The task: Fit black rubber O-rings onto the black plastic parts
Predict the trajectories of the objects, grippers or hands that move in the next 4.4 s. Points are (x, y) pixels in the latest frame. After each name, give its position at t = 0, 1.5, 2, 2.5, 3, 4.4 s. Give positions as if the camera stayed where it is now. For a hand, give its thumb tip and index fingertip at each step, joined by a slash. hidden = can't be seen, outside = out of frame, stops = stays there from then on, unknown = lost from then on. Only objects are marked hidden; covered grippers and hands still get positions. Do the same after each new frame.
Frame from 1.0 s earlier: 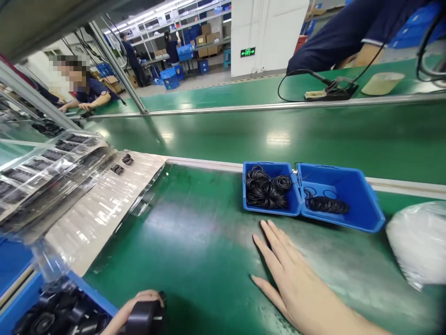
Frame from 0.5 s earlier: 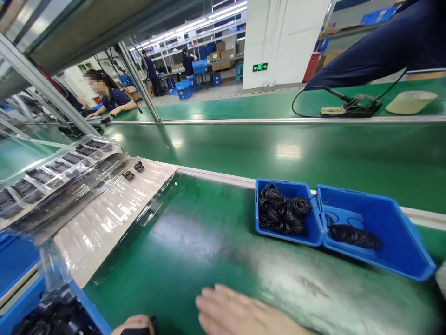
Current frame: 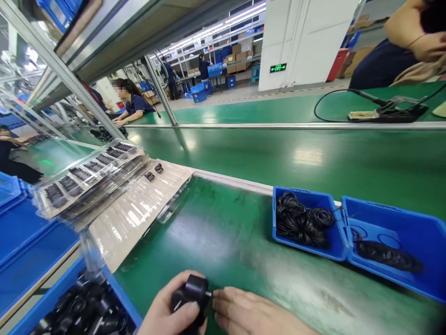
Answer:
left hand: (196, 298)/(201, 277) outside outside outside outside (340, 299)/outside
right hand: (231, 331)/(213, 310) outside outside outside outside outside/(326, 292)

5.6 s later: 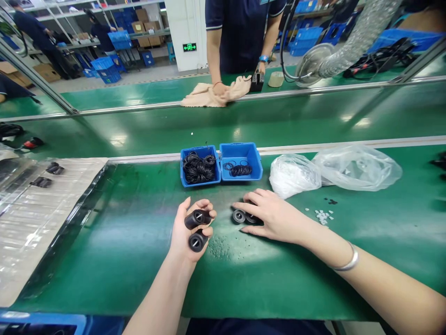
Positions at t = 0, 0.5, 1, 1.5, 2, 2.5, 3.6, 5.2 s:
black round plastic part: (275, 222) (275, 222) (275, 222) (275, 222) (275, 222) (275, 222) (293, 239) hidden
black round plastic part: (195, 219) (204, 227) (213, 198) (220, 222) (220, 222) (220, 222) (242, 220) hidden
black round plastic part: (207, 217) (201, 214) (195, 212) (201, 210) (223, 200) (225, 223) (229, 219) (225, 219)
black round plastic part: (197, 242) (207, 249) (196, 238) (199, 248) (196, 244) (209, 245) (271, 232) hidden
left hand: (193, 200)/(204, 202) (197, 198)/(212, 208) (194, 206)/(193, 198) (194, 197)/(205, 200) (175, 196)/(199, 196) (183, 203)/(212, 206) (240, 226)/(241, 213) outside
right hand: (244, 229)/(235, 207) (216, 237)/(201, 220) (223, 204)/(214, 193) (214, 224)/(202, 201) (226, 214)/(222, 197) (216, 257)/(204, 247) (275, 251)/(275, 215) unknown

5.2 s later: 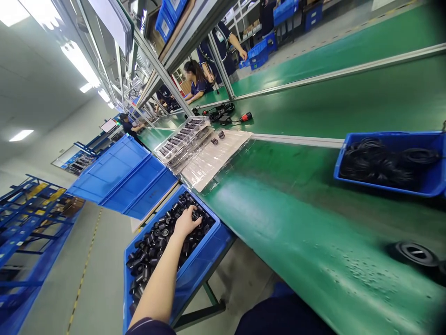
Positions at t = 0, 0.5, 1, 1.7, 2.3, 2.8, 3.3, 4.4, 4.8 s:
black round plastic part: hidden hidden (287, 235) outside hidden hidden hidden hidden outside
black round plastic part: hidden hidden hidden (358, 265) outside outside outside stops
black round plastic part: hidden hidden hidden (365, 288) (406, 288) outside outside outside outside
black round plastic part: hidden hidden hidden (349, 292) (361, 291) (381, 284) (403, 277) outside (410, 308)
left hand: (200, 216)/(197, 211) (187, 205)/(189, 204) (274, 221)/(294, 230) (361, 244)/(380, 270) (399, 267)/(396, 290) outside outside/(421, 269) outside outside

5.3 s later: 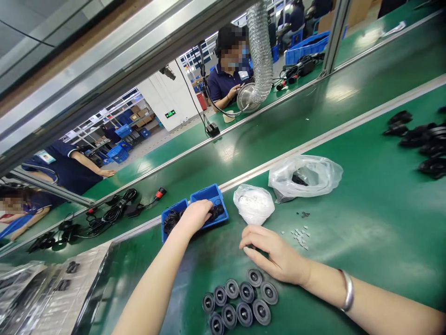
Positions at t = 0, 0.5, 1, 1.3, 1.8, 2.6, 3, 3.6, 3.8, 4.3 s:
black round plastic part: (208, 302) (208, 302) (208, 302) (208, 302) (206, 304) (202, 307) (203, 305) (201, 287) (201, 283) (199, 279)
bunch of black rubber O-rings: (211, 212) (209, 211) (195, 208) (195, 258) (202, 301) outside outside hidden hidden hidden
left hand: (215, 214)/(213, 210) (208, 214)/(211, 211) (199, 209)/(201, 202) (197, 258)/(198, 250) (199, 302)/(205, 293) outside/(192, 330) outside (198, 327)/(209, 314) stops
right hand: (249, 251)/(242, 251) (248, 249)/(246, 253) (249, 246)/(249, 253) (242, 252)/(239, 254) (197, 309)/(208, 306) (201, 298)/(208, 301) (203, 297)/(208, 298) (188, 284)/(196, 284) (189, 280)/(196, 284) (196, 273)/(193, 278)

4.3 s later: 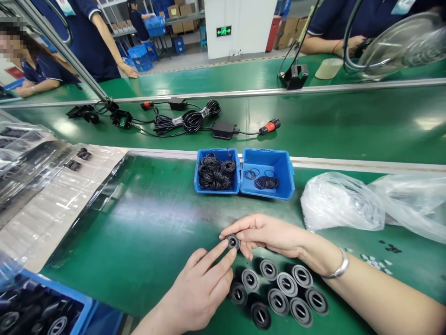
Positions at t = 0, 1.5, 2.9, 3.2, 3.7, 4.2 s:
black round plastic part: (250, 279) (250, 279) (233, 253) (233, 250) (232, 246) (231, 247)
black round plastic part: (233, 243) (231, 240) (214, 230) stops
bunch of black rubber O-rings: hidden hidden (200, 268) (215, 266) (205, 264) (217, 283)
left hand: (221, 285)/(231, 276) (223, 284)/(232, 274) (198, 261)/(211, 253) (214, 262)/(224, 253) (205, 260)/(215, 250) (209, 271)/(224, 263)
right hand: (239, 239)/(224, 237) (228, 236)/(223, 239) (238, 264)/(232, 247) (230, 275)/(232, 271) (235, 240)/(244, 245) (232, 241)/(240, 246)

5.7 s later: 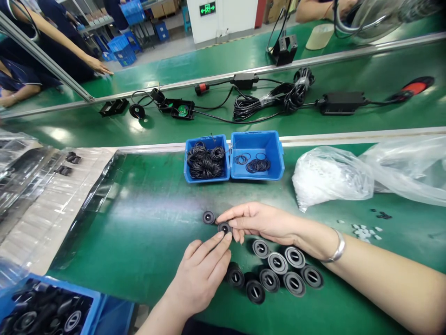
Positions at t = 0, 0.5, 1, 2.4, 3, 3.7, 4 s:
left hand: (219, 264)/(231, 255) (221, 266)/(231, 256) (224, 264)/(232, 256) (226, 257)/(226, 252) (228, 254)/(228, 248) stops
right hand: (231, 226)/(219, 223) (232, 228)/(218, 225) (225, 221)/(218, 227) (220, 229)/(216, 227) (222, 231)/(217, 231) (218, 227)/(218, 232) (220, 227)/(218, 232)

